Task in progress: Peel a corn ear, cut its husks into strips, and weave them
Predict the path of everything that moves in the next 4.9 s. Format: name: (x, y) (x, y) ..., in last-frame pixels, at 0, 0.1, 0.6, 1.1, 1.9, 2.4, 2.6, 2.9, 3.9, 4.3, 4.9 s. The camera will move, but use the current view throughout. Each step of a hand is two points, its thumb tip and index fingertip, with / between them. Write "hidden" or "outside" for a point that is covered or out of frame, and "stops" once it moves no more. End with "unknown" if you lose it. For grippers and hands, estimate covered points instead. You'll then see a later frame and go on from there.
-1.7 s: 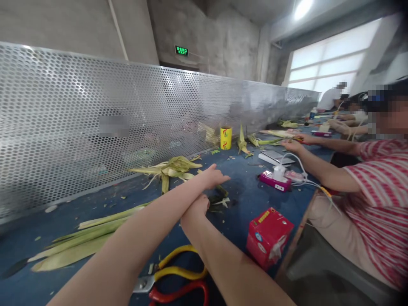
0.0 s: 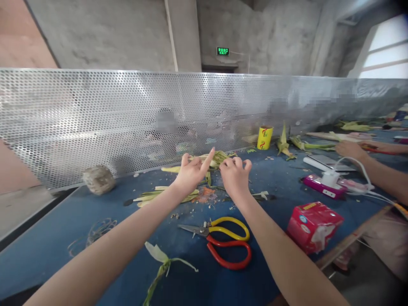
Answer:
long bent green leaf with pale stalk: (220, 161) (216, 160) (211, 163) (207, 171) (210, 169) (224, 163) (216, 165) (214, 169) (219, 163) (222, 166) (228, 167)
narrow green husk strip: hidden hidden hidden hidden hidden hidden hidden hidden (194, 170) (149, 165) (132, 174)
left hand: (201, 167)/(215, 150) (200, 169)/(216, 154) (191, 168)/(205, 151) (202, 180)/(203, 152) (200, 172)/(202, 151) (190, 161)/(185, 131) (195, 164)/(190, 138) (202, 188)/(188, 154) (186, 180)/(166, 150) (159, 186)/(137, 154) (131, 172)/(125, 160)
right hand: (223, 168)/(220, 170) (221, 169)/(218, 171) (215, 169)/(212, 171) (211, 173)/(208, 174) (213, 170)/(210, 172) (224, 163)/(222, 166) (217, 165)/(215, 167) (219, 166)/(217, 169) (224, 164)/(221, 168) (225, 165)/(224, 170) (232, 166)/(231, 172)

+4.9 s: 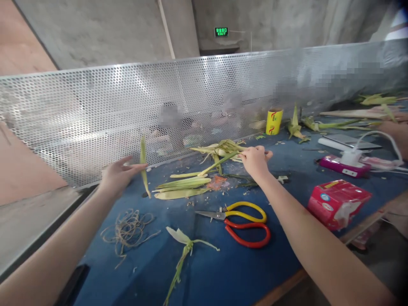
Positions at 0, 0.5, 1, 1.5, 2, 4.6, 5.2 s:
long bent green leaf with pale stalk: (236, 153) (242, 144) (243, 142) (245, 142) (246, 142) (273, 154) (273, 145)
narrow green husk strip: (144, 166) (191, 181) (193, 190) stops
left hand: (143, 164)/(134, 154) (187, 177)/(192, 164) (202, 161)/(202, 148) (203, 167)/(200, 157) (205, 162)/(202, 152) (267, 156)/(275, 160) (233, 164)/(231, 159)
right hand: (240, 152)/(240, 159) (247, 146)/(243, 153) (246, 145)/(242, 151) (247, 144)/(243, 149) (250, 144)/(247, 146) (224, 169)/(226, 166) (235, 171)/(231, 172)

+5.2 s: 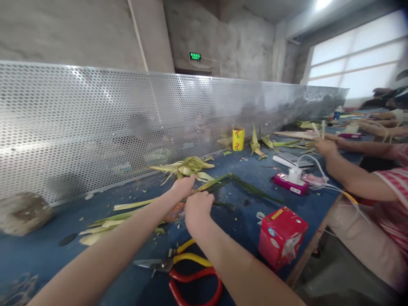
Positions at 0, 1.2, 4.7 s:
left hand: (198, 189)/(197, 183) (175, 161)/(174, 157) unknown

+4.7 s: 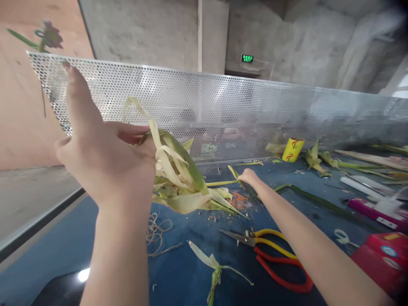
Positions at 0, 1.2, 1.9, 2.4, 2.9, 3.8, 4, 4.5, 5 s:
corn ear with loose green husks: (178, 170) (205, 174) (242, 147) (254, 149) (261, 150) (246, 148) (246, 148) (255, 146) (265, 151)
broad pale corn husk leaf: hidden hidden hidden hidden hidden hidden hidden (263, 158) (263, 174)
left hand: (76, 78)/(88, 104) (195, 149)/(166, 102) (212, 153)/(179, 123) (245, 171)/(216, 157) (238, 165)/(218, 161) (235, 168)/(200, 150) (238, 167)/(206, 145) (248, 167)/(218, 136) (240, 166)/(211, 141)

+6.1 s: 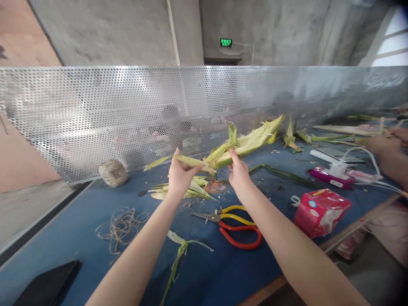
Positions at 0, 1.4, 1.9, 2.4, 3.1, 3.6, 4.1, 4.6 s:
corn ear with loose green husks: (242, 145) (241, 147) (245, 143) (239, 139) (241, 132) (248, 127) (248, 130) (248, 131)
broad pale corn husk leaf: (178, 160) (188, 187) (190, 182) stops
left hand: (204, 166)/(180, 149) (181, 187)/(173, 182) (185, 185)/(193, 169) (191, 173)/(188, 158) (205, 172)/(202, 155) (209, 210)/(205, 177) (214, 221)/(218, 189) (216, 223)/(214, 186)
right hand: (231, 149)/(227, 155) (236, 147)/(239, 159) (240, 143)/(238, 154) (230, 145)/(229, 152) (228, 147)/(227, 151) (232, 144)/(231, 148) stops

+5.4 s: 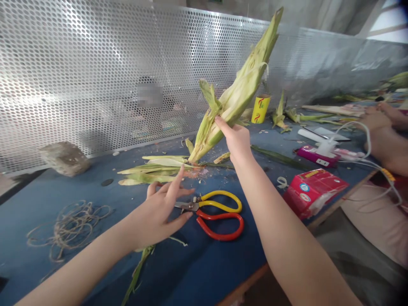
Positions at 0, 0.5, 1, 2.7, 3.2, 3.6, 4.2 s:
corn ear with loose green husks: (236, 98) (235, 98) (233, 96) (243, 91) (235, 94) (232, 95) (230, 97)
left hand: (188, 209)/(187, 168) (200, 215)/(197, 172) (202, 216)/(200, 171) unknown
right hand: (216, 117)/(216, 123) (215, 118)/(216, 123) (212, 120)/(212, 126) (221, 119)/(223, 127) (215, 122)/(218, 128) (213, 123)/(217, 130) (209, 124)/(214, 131)

